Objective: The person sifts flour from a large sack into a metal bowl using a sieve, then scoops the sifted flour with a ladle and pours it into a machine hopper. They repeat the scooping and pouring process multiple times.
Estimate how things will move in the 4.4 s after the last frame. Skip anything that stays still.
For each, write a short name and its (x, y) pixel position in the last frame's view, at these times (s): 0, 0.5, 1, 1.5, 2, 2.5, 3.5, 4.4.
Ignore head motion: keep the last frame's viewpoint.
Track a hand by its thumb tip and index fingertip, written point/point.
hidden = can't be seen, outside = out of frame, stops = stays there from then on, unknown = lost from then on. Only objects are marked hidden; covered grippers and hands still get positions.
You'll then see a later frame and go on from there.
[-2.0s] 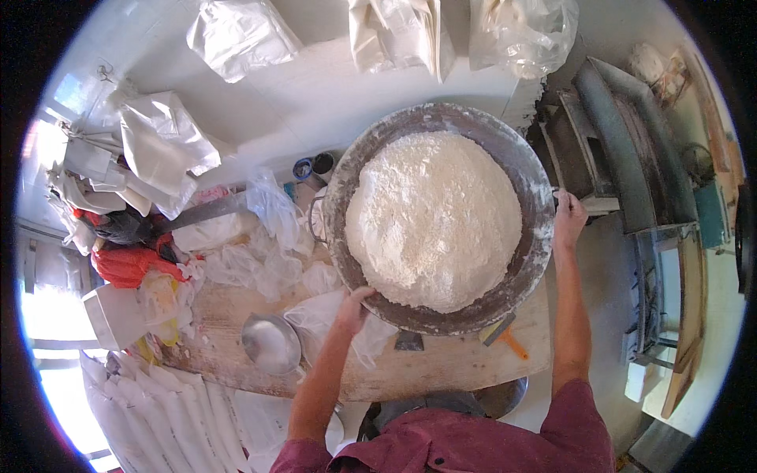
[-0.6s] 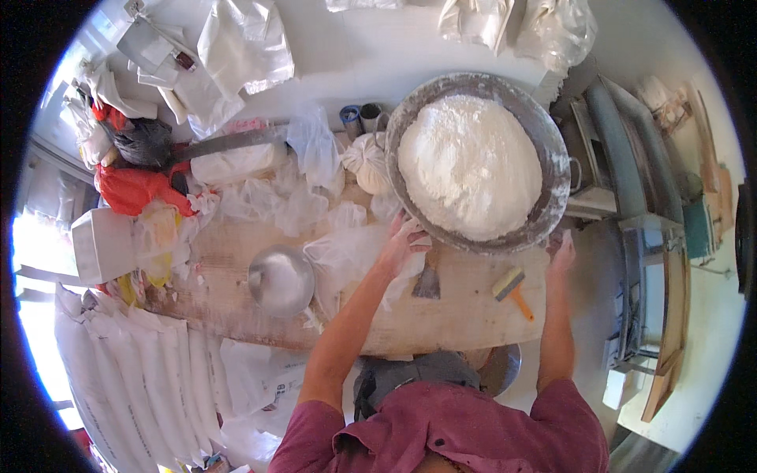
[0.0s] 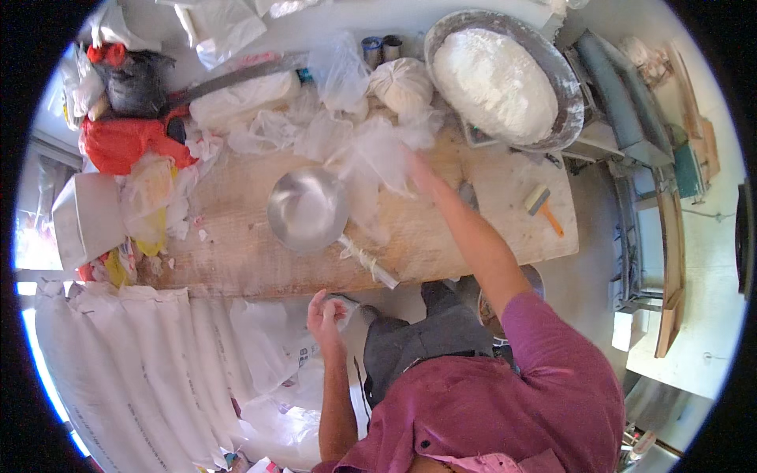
steel ladle with wrapped handle: (307, 209) (307, 209) (301, 220) (250, 344) (296, 359) (322, 332) (294, 343) (310, 363)
open white flour sack: (272, 343) (272, 343) (272, 343) (273, 339) (297, 345) stops
left hand: (331, 301)/(324, 290) (324, 333)/(319, 323) (303, 376)/(304, 372) (268, 358)/(263, 362) (277, 359)/(279, 361) (276, 351)/(279, 350) (270, 351)/(267, 350) (284, 361)/(273, 355)
right hand: (402, 146)/(407, 142) (355, 260)/(372, 247) (361, 272)/(360, 266) (329, 377)/(319, 363) (344, 361)/(345, 353) (343, 332)/(348, 330) (349, 333)/(345, 324) (405, 394)/(391, 372)

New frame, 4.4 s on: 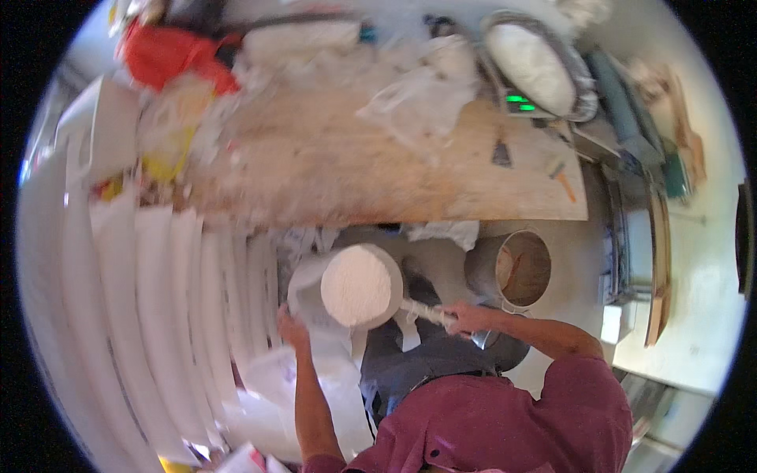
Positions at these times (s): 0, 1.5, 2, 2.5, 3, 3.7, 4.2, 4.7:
steel ladle with wrapped handle: (361, 286) (585, 55) (594, 69) (591, 59) (593, 63) (599, 63) stops
open white flour sack: (310, 291) (317, 306) (322, 306) (325, 307) (324, 306) (321, 303) (325, 304) (319, 306)
left hand: (293, 315)/(283, 306) (297, 344)/(288, 344) (296, 335)/(288, 337) (298, 339)/(290, 339) (296, 336)/(295, 340) (300, 333)/(296, 335) (309, 336)/(297, 337) (299, 337)/(289, 335)
right hand: (450, 333)/(432, 312) (594, 109)/(594, 104) (605, 113)/(605, 113) (603, 104)/(603, 104) (598, 107)/(599, 106) (609, 108)/(610, 110) (607, 109)/(607, 110) (604, 97)/(606, 100)

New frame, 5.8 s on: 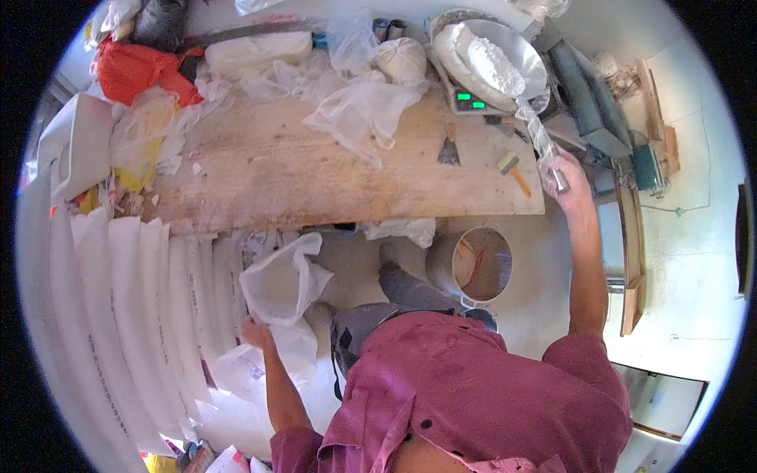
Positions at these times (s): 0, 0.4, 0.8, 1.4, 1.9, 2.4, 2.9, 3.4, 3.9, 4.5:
large metal basin of flour: (464, 50) (464, 50) (464, 50) (464, 50) (464, 50) (464, 50) (488, 71) (490, 75) (492, 90) (502, 193)
steel ladle with wrapped handle: (498, 65) (356, 217) (285, 301) (242, 304) (267, 235) (340, 155) (363, 84) stops
open white flour sack: (284, 281) (288, 271) (298, 272) (254, 312) (260, 320) (371, 171) stops
left hand: (256, 313)/(256, 320) (256, 308)/(257, 313) (265, 316)/(267, 323) (215, 358)/(213, 358) (190, 359)/(189, 359) (297, 152)/(298, 150) (410, 24)/(411, 32) (419, 27)/(421, 32) (445, 47)/(445, 50) (467, 163)/(466, 164)
right hand: (553, 163)/(545, 148) (464, 316)/(451, 287) (328, 315)/(333, 316) (285, 306)/(284, 297) (371, 292)/(353, 272) (423, 203)/(418, 198) (555, 90)/(550, 94) (549, 92)/(546, 100) (551, 123)/(546, 131) (542, 228)/(538, 234)

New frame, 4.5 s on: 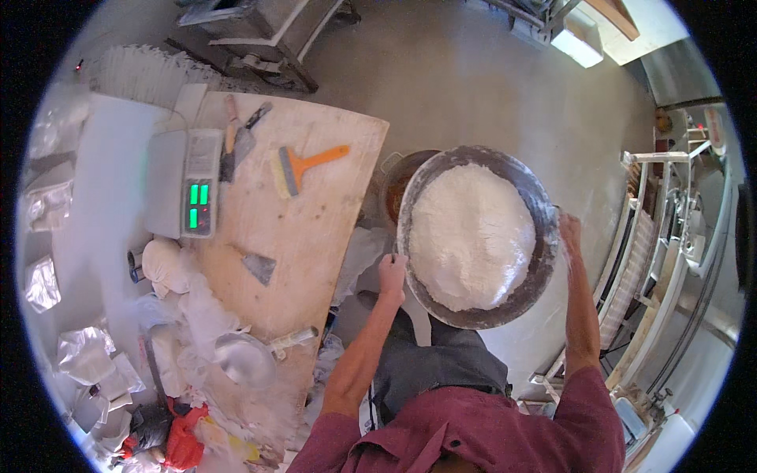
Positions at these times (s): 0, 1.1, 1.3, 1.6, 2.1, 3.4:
large metal basin of flour: (477, 236) (440, 203) stops
steel ladle with wrapped handle: (245, 359) (245, 359) (245, 359) (245, 359) (287, 365) (460, 181)
left hand: (404, 256)/(404, 258) (376, 233)/(375, 234) (392, 265)/(382, 261) (374, 351)/(376, 347) (365, 376)/(364, 371) (377, 346)/(376, 341)
right hand: (563, 212)/(561, 225) (509, 172)/(516, 164) (418, 225)/(417, 208) (298, 335)/(295, 323) (389, 369)/(381, 350) (478, 212)/(482, 210)

